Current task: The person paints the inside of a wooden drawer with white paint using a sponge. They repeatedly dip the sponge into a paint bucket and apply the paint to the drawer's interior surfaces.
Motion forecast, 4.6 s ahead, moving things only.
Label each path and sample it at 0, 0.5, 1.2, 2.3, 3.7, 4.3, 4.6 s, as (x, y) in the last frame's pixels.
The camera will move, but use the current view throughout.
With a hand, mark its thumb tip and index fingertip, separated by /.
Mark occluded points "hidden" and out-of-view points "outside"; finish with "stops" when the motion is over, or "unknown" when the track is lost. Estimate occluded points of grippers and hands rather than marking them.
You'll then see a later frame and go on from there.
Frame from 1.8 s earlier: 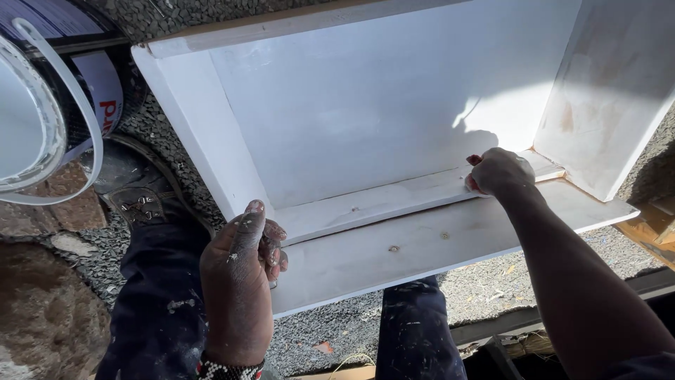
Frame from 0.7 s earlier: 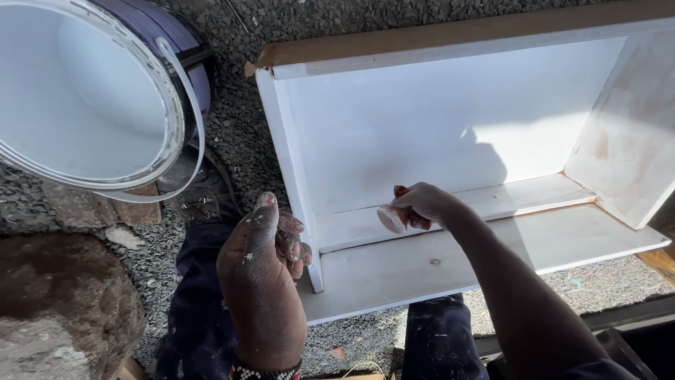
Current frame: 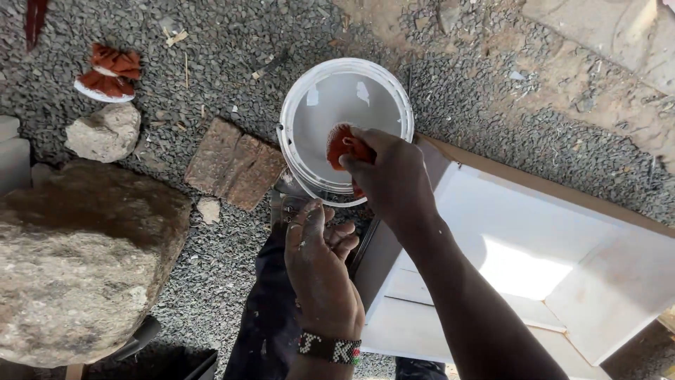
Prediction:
orange cloth-wrapped painting sponge: (346, 150) (337, 115) (333, 162) (400, 267) (478, 278) (495, 268) (410, 226)
left hand: (316, 213)/(320, 206) (282, 210)/(291, 200) (262, 207)/(269, 196) (400, 234)/(407, 253) (413, 248)/(419, 278) (411, 248)/(417, 278) (393, 232)/(402, 257)
right hand: (348, 161)/(351, 130) (347, 128)/(342, 109) (338, 146)/(341, 149) (400, 269)/(402, 273) (477, 285)/(479, 280) (492, 275)/(492, 270) (416, 227)/(417, 232)

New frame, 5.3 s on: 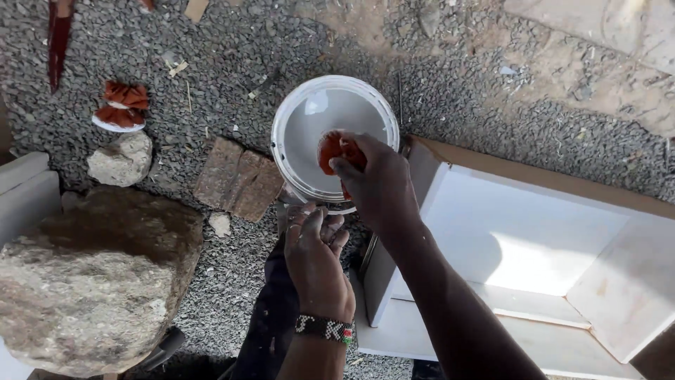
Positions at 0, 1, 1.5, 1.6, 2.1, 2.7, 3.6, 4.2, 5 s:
orange cloth-wrapped painting sponge: (337, 154) (326, 156) (356, 196) (430, 245) (521, 290) (452, 281) (515, 297) (505, 285) (496, 281)
left hand: (316, 215)/(315, 203) (257, 211)/(258, 198) (219, 197)/(233, 190) (248, 200)/(259, 190) (471, 326)/(485, 334) (440, 298)/(452, 303) (420, 297)/(433, 300) (455, 315)/(465, 321) (528, 338)/(530, 342)
right hand: (342, 163)/(341, 137) (334, 151)/(328, 141) (350, 171)/(345, 181) (425, 220)/(414, 227) (519, 288)/(519, 292) (453, 282)/(453, 281) (510, 301)/(514, 300) (501, 293)/(500, 296) (508, 285)/(504, 286)

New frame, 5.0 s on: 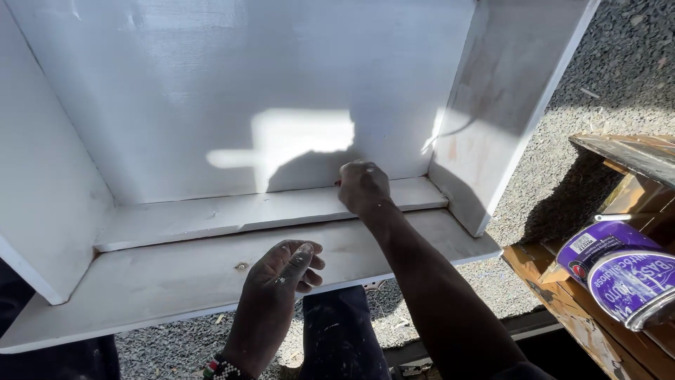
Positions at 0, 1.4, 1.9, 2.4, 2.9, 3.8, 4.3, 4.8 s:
orange cloth-wrapped painting sponge: (341, 182) (424, 208) (426, 204) (428, 200) (107, 240) (86, 264) outside outside
left hand: (302, 250)/(318, 253) (252, 223)/(274, 227) (128, 222)/(155, 226) (133, 230)/(161, 229) outside outside outside outside
right hand: (355, 181)/(355, 185) (427, 199)/(428, 216) (193, 242)/(189, 233) (437, 193)/(437, 195) (121, 236)/(132, 229) (93, 254)/(92, 252) outside outside

